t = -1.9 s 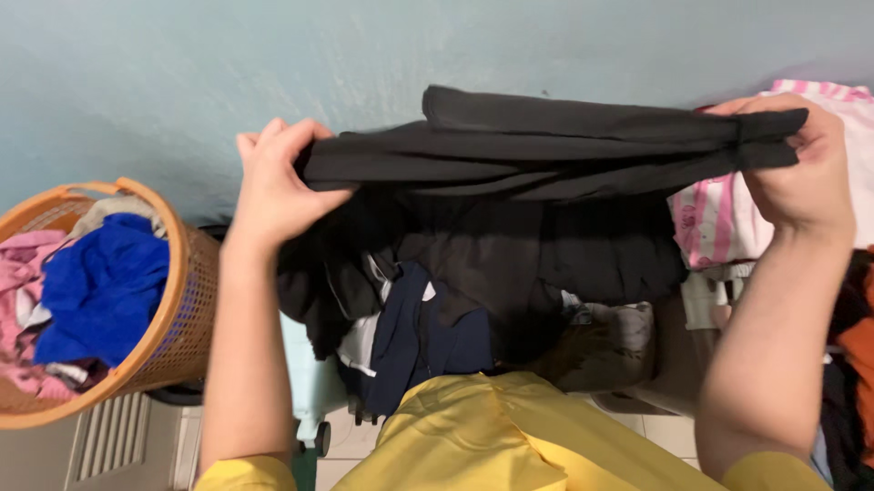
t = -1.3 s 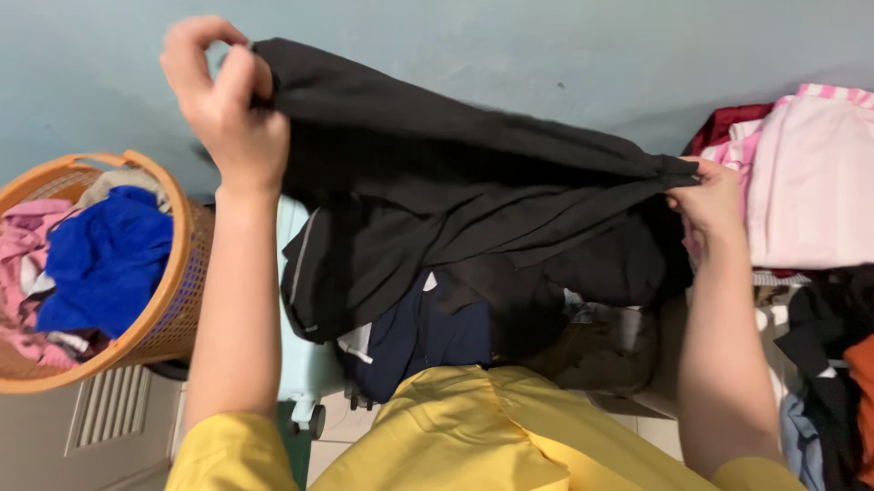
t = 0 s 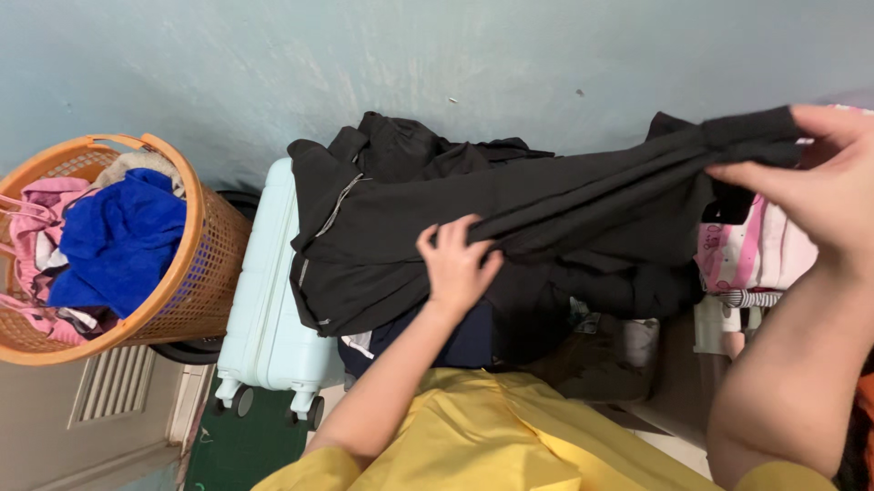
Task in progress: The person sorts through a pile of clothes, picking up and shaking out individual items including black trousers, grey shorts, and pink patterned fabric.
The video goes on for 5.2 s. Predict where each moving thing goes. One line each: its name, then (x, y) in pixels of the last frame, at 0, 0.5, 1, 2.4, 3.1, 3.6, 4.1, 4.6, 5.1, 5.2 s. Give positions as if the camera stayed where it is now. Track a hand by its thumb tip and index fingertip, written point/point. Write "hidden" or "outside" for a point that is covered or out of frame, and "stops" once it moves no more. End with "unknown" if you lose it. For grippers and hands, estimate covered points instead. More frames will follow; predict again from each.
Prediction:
black trousers with grey stripes: (498, 211) (542, 203) (482, 156) (443, 215) (424, 206) (411, 213) (422, 182) (411, 129) (426, 83) (391, 130)
left hand: (497, 256)/(489, 245) (398, 259)/(388, 250) (312, 144)/(295, 149) (517, 283)/(541, 226) (455, 231)/(437, 206) (486, 265)/(467, 231) (428, 141)/(434, 119) (288, 26)/outside (171, 38)/outside (163, 104)/(172, 69)
right hand: (721, 167)/(727, 131) (785, 141)/(798, 119) (709, 178)/(731, 150) (572, 217)/(570, 198) (547, 246)/(550, 231) (481, 222)/(475, 200) (475, 224)/(522, 183) (474, 193)/(483, 179) (679, 118)/(706, 96) (614, 199)/(611, 166)

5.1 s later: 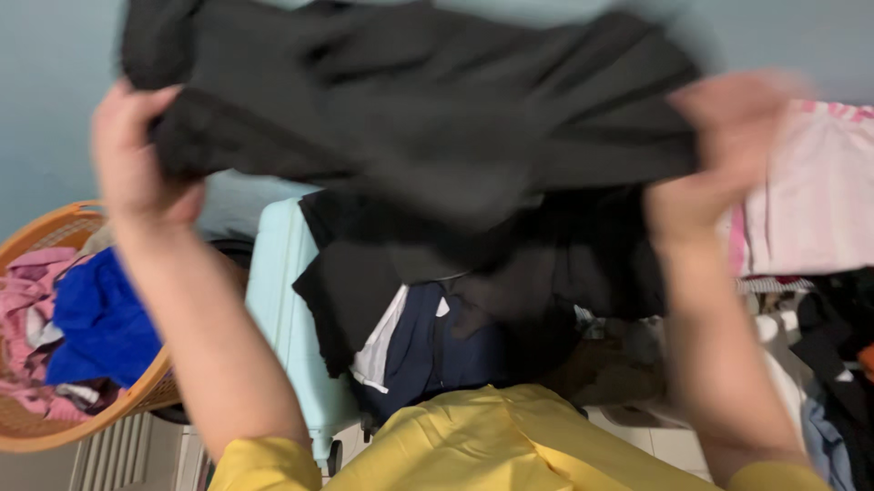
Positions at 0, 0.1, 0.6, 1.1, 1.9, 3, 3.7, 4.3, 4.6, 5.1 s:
black trousers with grey stripes: (417, 116) (384, 161) (405, 218) (437, 196) (436, 231) (425, 242) (420, 216) (413, 227) (383, 237) (357, 238)
left hand: (167, 95)/(173, 49) (159, 156)/(166, 121) (256, 235)/(239, 214) (239, 213)/(224, 186) (329, 242)/(318, 222) (328, 314)/(326, 291) (259, 291)/(258, 263) (444, 260)/(442, 233) (483, 228)/(486, 195) (77, 233)/(92, 211)
right hand: (656, 128)/(678, 107) (602, 206)/(596, 176) (547, 241)/(579, 180) (695, 159)/(690, 118) (572, 271)/(579, 238) (615, 254)/(624, 248) (593, 232)/(597, 236) (578, 232)/(572, 226) (541, 212)/(534, 202) (531, 220)/(562, 205)

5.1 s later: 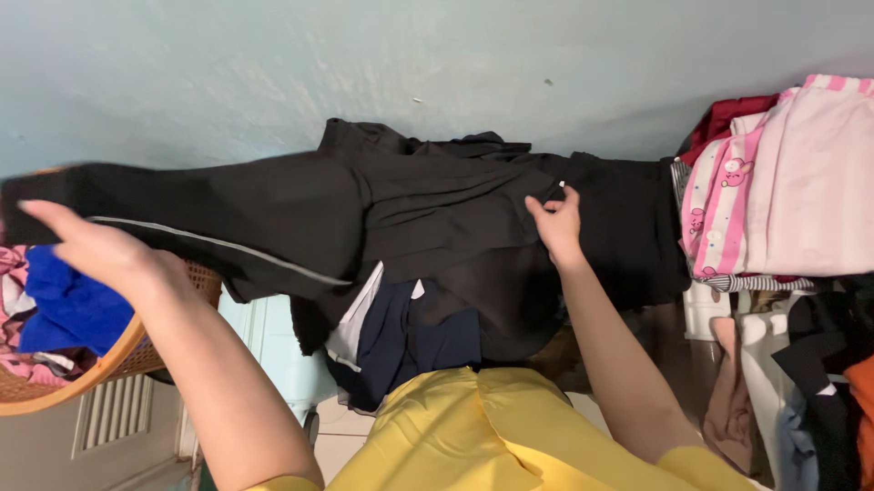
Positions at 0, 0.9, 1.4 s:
black trousers with grey stripes: (341, 218) (383, 212) (413, 209)
left hand: (36, 209)/(56, 185) (285, 148)/(296, 166) (476, 246)/(465, 205)
right hand: (528, 201)/(562, 187) (557, 242)/(566, 196) (636, 158)/(642, 148)

